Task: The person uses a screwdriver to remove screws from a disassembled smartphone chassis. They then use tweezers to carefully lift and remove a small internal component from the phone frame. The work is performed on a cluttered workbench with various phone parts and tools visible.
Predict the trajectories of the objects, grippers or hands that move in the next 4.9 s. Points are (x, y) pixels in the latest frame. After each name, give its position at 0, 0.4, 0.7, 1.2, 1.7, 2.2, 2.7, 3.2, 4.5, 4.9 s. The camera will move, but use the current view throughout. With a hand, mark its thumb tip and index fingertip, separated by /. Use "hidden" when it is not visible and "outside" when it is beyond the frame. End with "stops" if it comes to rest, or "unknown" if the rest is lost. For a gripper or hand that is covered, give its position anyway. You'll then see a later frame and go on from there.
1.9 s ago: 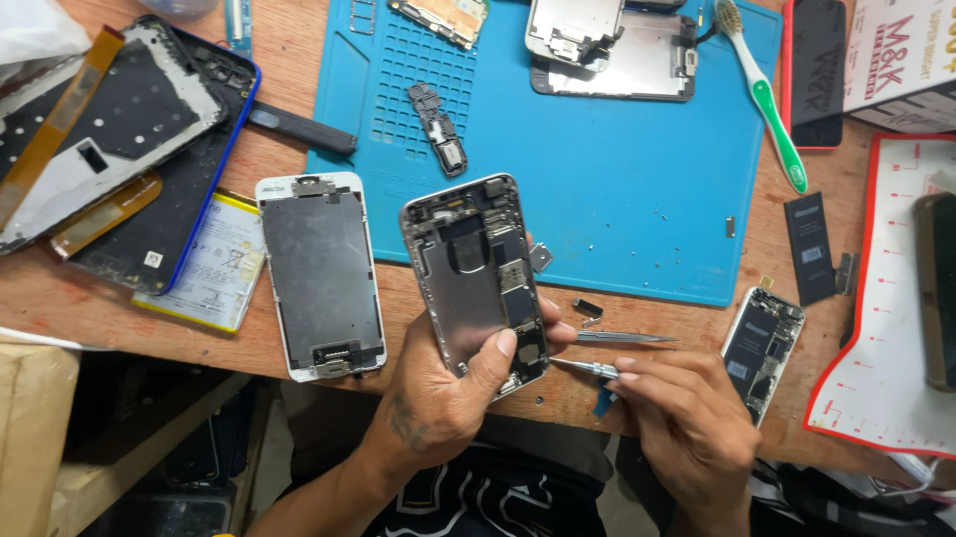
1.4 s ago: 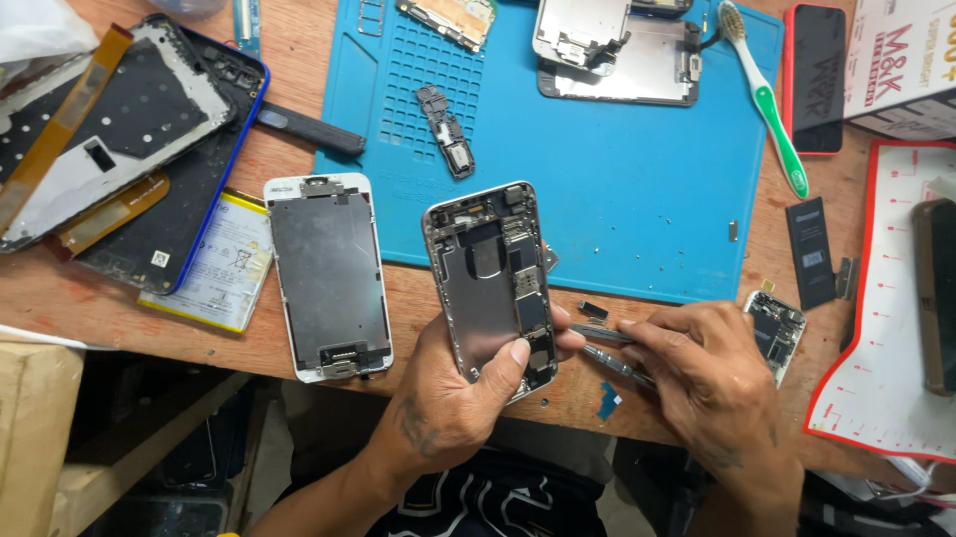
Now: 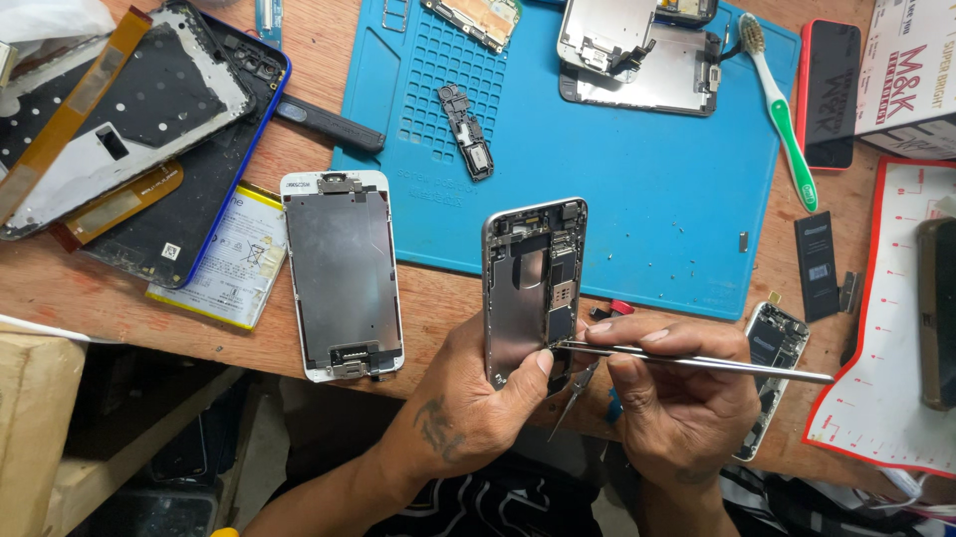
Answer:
open silver smartphone chassis: (533, 295) (531, 295) (530, 295) (532, 298) (522, 296) (496, 295) (510, 295) (517, 292) (518, 301) (517, 305)
long metal tweezers: (692, 361) (691, 364) (691, 370) (687, 374) (689, 401) (657, 388) (642, 382) (647, 383) (647, 374) (670, 385)
left hand: (549, 358)/(571, 331) (548, 362)/(569, 333) (546, 365)/(566, 331) (551, 361)/(565, 336) (547, 358)/(576, 328) (500, 326)/(553, 307) (505, 343)/(555, 313) (504, 350)/(552, 288) (533, 359)/(560, 324) (522, 359)/(559, 324)
right hand: (622, 356)/(656, 342) (617, 353)/(654, 343) (617, 359)/(654, 345) (612, 362)/(651, 352) (633, 386)/(662, 379) (638, 389)/(630, 361) (619, 376)/(611, 360) (620, 369)/(610, 364) (625, 367)/(617, 359) (659, 379)/(642, 367)

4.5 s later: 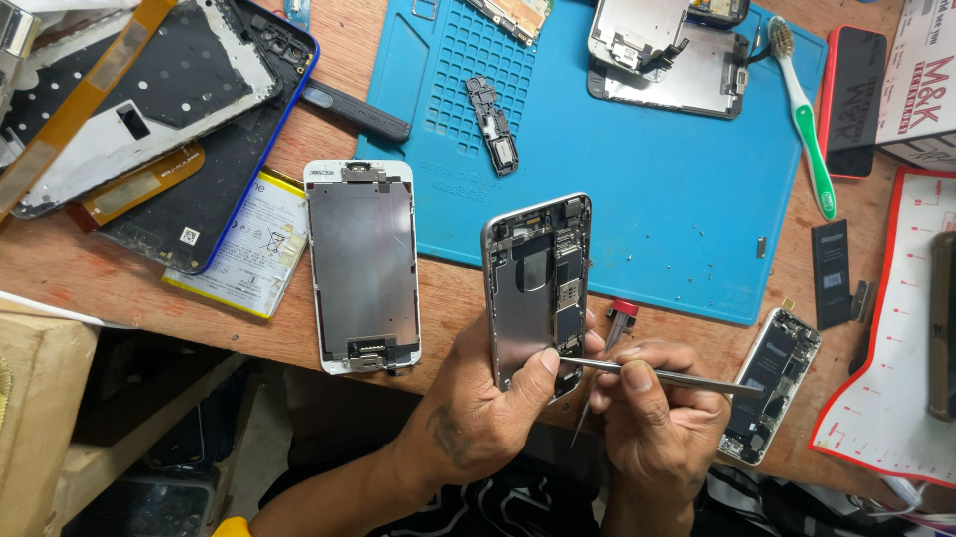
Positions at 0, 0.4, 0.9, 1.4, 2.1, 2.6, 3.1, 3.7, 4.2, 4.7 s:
open silver smartphone chassis: (538, 298) (538, 303) (552, 303) (554, 299) (557, 303) stops
long metal tweezers: (662, 376) (688, 389) (636, 386) (627, 372) (624, 384) (621, 398) (628, 382) (629, 404) (636, 397) (725, 425)
left hand: (552, 358)/(579, 324) (542, 357)/(580, 323) (505, 365)/(577, 294) (504, 370)/(565, 247) (513, 357)/(578, 284) (519, 349)/(577, 248) (539, 353)/(561, 344) (555, 360)/(575, 339) (564, 358)/(581, 329) (567, 365)/(585, 324)
right hand: (639, 368)/(631, 360) (678, 383)/(659, 369) (574, 372)/(587, 348) (570, 362)/(578, 352) (569, 379)/(573, 369) (564, 396)/(565, 384) (571, 368)/(583, 358) (573, 364)/(591, 351) (583, 367)/(595, 350) (732, 424)/(702, 385)

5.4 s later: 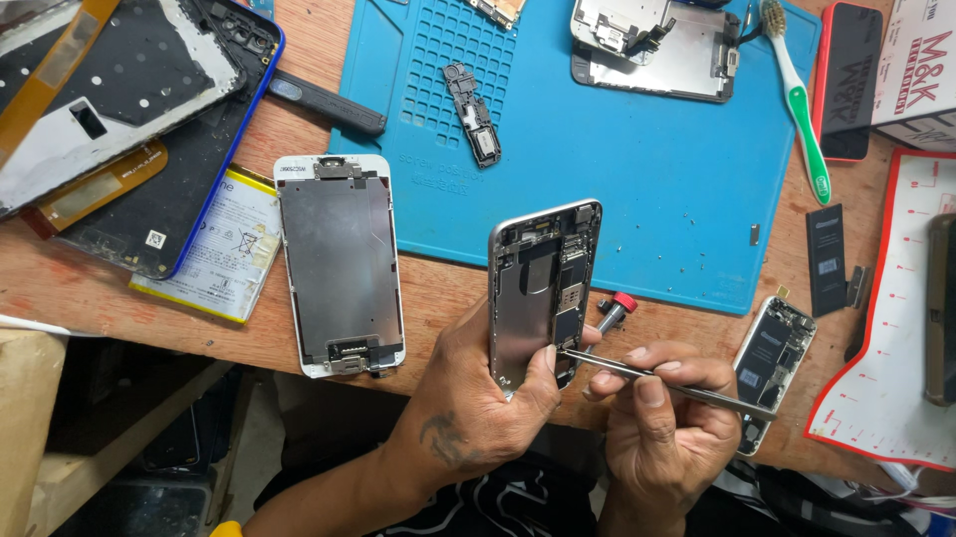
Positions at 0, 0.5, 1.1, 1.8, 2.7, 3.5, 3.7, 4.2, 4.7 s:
long metal tweezers: (668, 385) (663, 375) (667, 374) (664, 374) (670, 381) (666, 374) (666, 373) (655, 368) (656, 369)
right hand: (651, 383)/(663, 370) (648, 375)/(657, 363) (652, 375)/(661, 365) (645, 375)/(656, 366) (648, 380)/(656, 368) (643, 372)/(652, 363) (645, 372)/(654, 364) (639, 366)/(646, 355) (637, 366)/(644, 357)

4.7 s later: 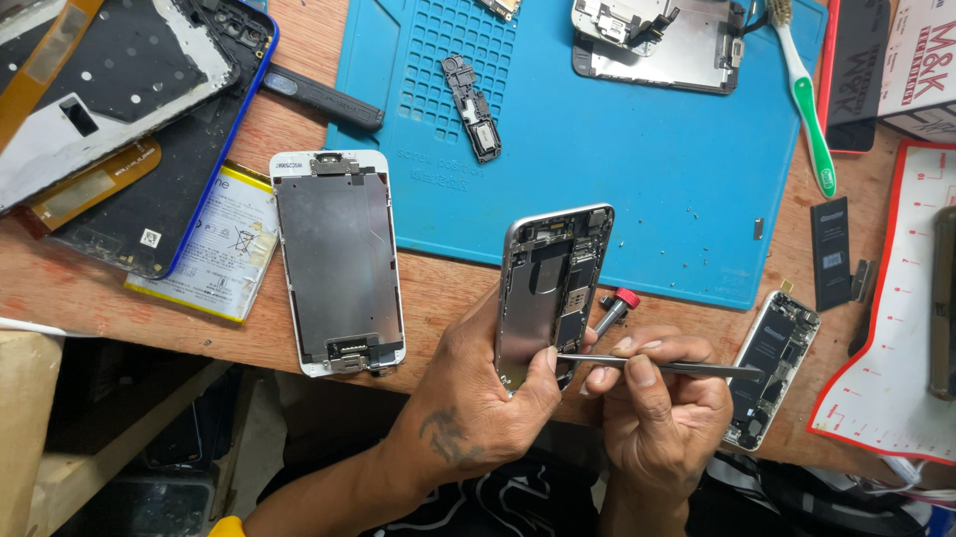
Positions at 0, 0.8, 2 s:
long metal tweezers: (659, 365) (670, 382) (670, 377)
right hand: (639, 363)/(647, 353) (650, 380)/(656, 372) (647, 376)/(658, 363)

